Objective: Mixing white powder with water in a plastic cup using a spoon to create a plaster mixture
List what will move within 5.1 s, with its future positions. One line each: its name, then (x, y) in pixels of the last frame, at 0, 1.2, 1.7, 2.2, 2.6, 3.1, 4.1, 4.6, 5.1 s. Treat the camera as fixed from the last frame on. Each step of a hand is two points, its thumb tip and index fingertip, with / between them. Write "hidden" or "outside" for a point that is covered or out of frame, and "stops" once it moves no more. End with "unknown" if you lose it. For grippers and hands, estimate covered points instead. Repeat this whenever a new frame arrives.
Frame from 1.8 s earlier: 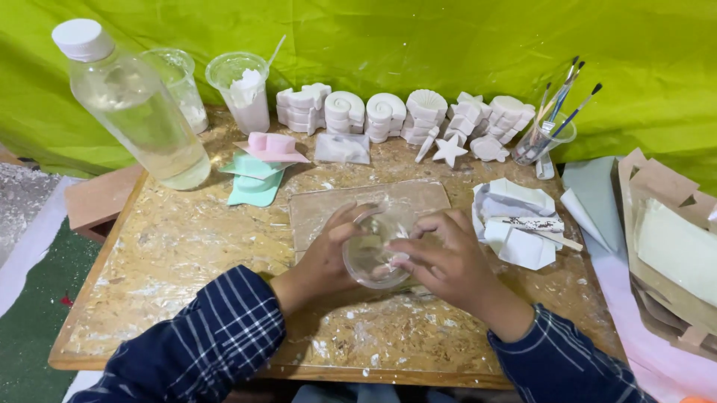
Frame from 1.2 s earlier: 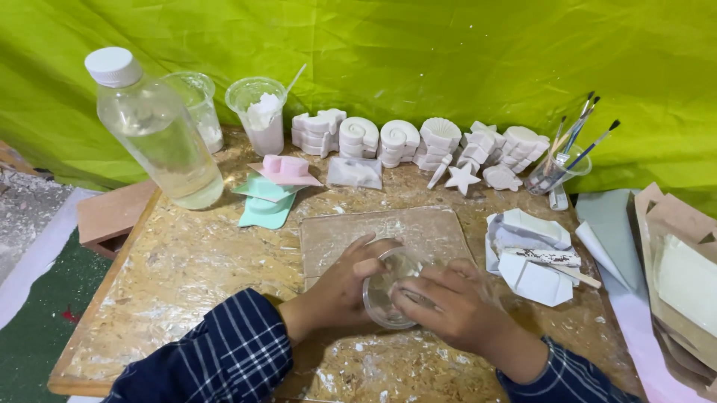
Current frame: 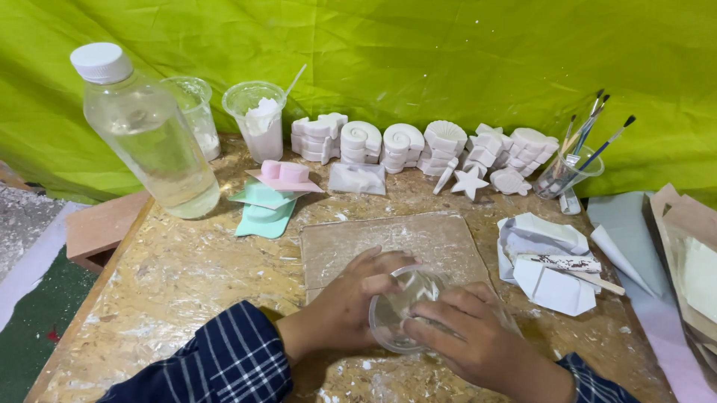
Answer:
left hand: (410, 344)/(403, 289) (411, 334)/(414, 278) (409, 335)/(409, 275) (414, 335)/(413, 288) (412, 335)/(418, 284) (410, 330)/(411, 281) (412, 330)/(409, 282) (412, 348)/(420, 283) (412, 339)/(420, 284)
right hand: (425, 334)/(410, 325) (431, 324)/(424, 312) (439, 325)/(435, 313) (431, 328)/(417, 313) (434, 329)/(422, 311) (444, 325)/(439, 322) (433, 339)/(410, 325) (428, 325)/(408, 324) (428, 326)/(422, 313)

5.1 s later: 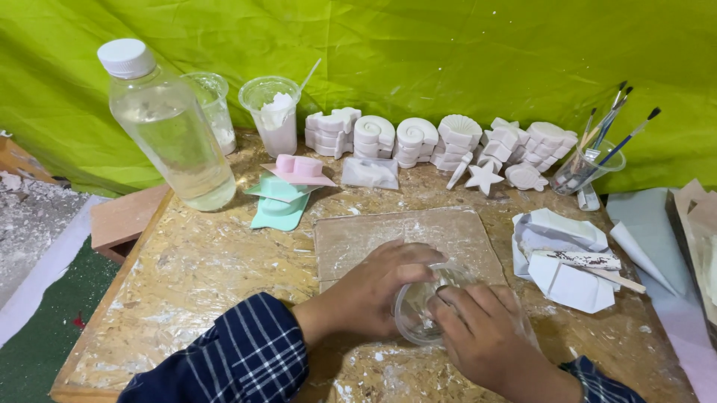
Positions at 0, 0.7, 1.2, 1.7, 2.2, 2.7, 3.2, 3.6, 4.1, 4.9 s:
clear plastic mixing cup: (432, 301) (431, 298) (430, 298) (427, 295) (422, 293) (425, 293) (418, 280) (414, 265) (412, 251) (433, 311)
clear plastic spoon: hidden hidden hidden (434, 309) hidden hidden hidden (414, 287) (421, 268) (439, 320)
left hand: (425, 331)/(434, 276) (424, 334)/(431, 271) (423, 331)/(428, 271) (422, 334)/(430, 275) (424, 324)/(419, 265) (425, 327)/(421, 267) (423, 313)/(408, 251) (417, 299)/(405, 238) (424, 292)/(403, 216) (425, 342)/(436, 274)
right hand: (441, 318)/(435, 306) (450, 331)/(426, 320) (443, 321)/(424, 311) (474, 317)/(450, 312) (438, 324)/(423, 311) (426, 312)/(417, 297) (420, 305)/(415, 292) (427, 291)/(420, 271) (435, 258)/(423, 259) (461, 315)/(442, 307)

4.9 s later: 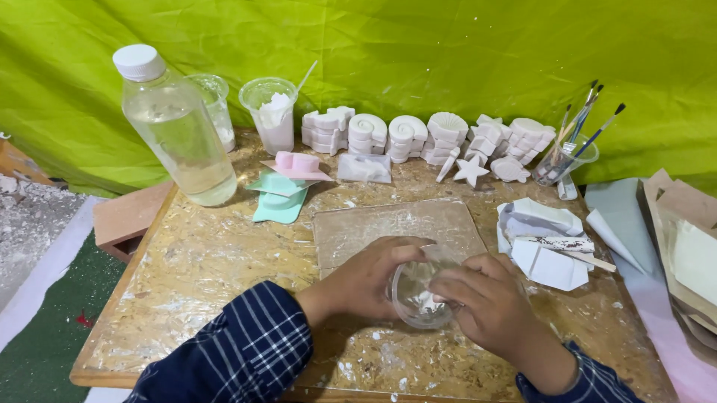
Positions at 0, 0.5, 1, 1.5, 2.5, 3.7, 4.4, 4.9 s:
right hand: (450, 295)/(433, 288) (454, 295)/(447, 284) (437, 304)/(431, 292) (452, 305)/(441, 298) (448, 303)/(434, 292) (445, 309)/(432, 304) (449, 306)/(443, 301) (442, 315)/(421, 301)

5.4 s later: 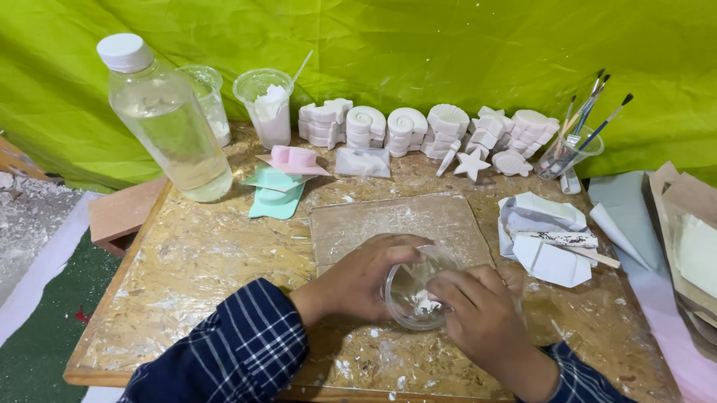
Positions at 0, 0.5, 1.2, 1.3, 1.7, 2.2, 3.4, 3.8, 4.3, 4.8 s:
clear plastic mixing cup: (422, 288) (404, 243) (396, 252) stops
clear plastic spoon: (426, 301) (420, 256) stops
clear plastic water bottle: (171, 128) (171, 128) (165, 125) (168, 127) (154, 129) (315, 221) (326, 241) (329, 237) (329, 235) (328, 226)
white bottle cap: (124, 52) (124, 52) (121, 49) (125, 52) (104, 50) (318, 169) (335, 214) (348, 205) (342, 197) (476, 144)
left hand: (415, 316)/(421, 258) (407, 285)/(392, 207) (221, 143)/(123, 122) (217, 143)/(127, 123) (219, 154)/(110, 133) (342, 268)/(281, 205) (344, 286)/(291, 205) (347, 286)/(297, 206) (346, 285)/(302, 201) (341, 286)/(296, 203)
right hand: (457, 301)/(434, 286) (440, 320)/(452, 252) (531, 222)/(554, 200) (523, 223)/(542, 202) (525, 227)/(536, 209) (307, 217)/(321, 134) (388, 198)/(304, 218) (395, 192)/(331, 227) (365, 221)/(336, 235) (469, 156)/(486, 141)

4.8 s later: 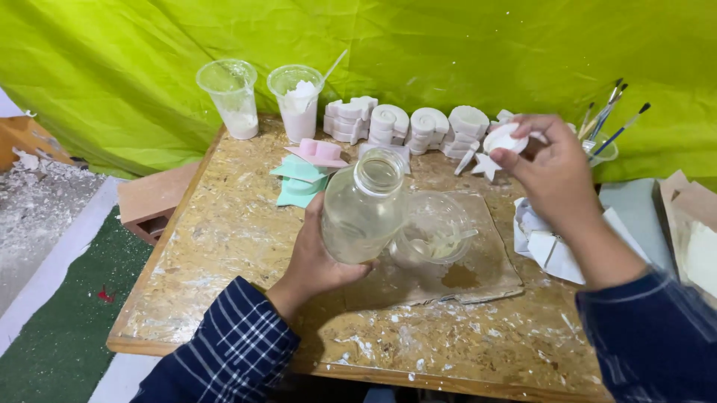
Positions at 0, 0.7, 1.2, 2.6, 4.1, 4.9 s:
clear plastic water bottle: (364, 210) (340, 214) (337, 229) (548, 315) (549, 279) (546, 293)
white bottle cap: (505, 140) (467, 237) stops
left hand: (373, 267)/(333, 189) (364, 256)/(310, 192) (356, 263)/(308, 204) (570, 358)/(553, 290) (561, 300)/(516, 250) (558, 314)/(515, 268)
right hand: (498, 151)/(515, 137) (464, 294)/(469, 269) (351, 280)/(393, 212) (548, 333)/(569, 256) (539, 280)/(538, 208) (535, 292)/(531, 224)

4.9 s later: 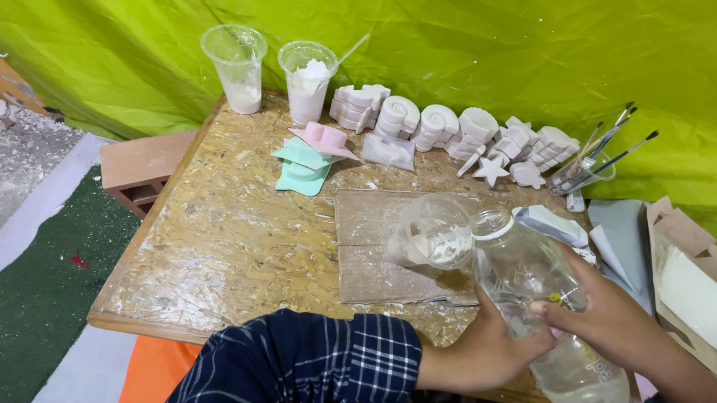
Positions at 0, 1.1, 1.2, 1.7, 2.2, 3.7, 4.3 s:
clear plastic water bottle: (542, 307) (551, 303) (559, 312) (562, 340) (546, 326) (530, 315) (536, 320)
white bottle cap: (470, 243) (470, 243) (470, 243) (471, 244) (664, 228) (706, 340) outside
left hand: (556, 331)/(515, 279) (552, 368)/(528, 275) (536, 368)/(522, 273) (540, 391)/(545, 293) (537, 336)/(527, 287) (523, 334)/(509, 276) (539, 342)/(523, 283)
right hand: (531, 305)/(532, 237) (535, 349)/(544, 294) (562, 348)/(556, 288) (467, 247)/(470, 210) (628, 240)/(626, 216) (630, 372)/(590, 276) (686, 377)/(624, 307)

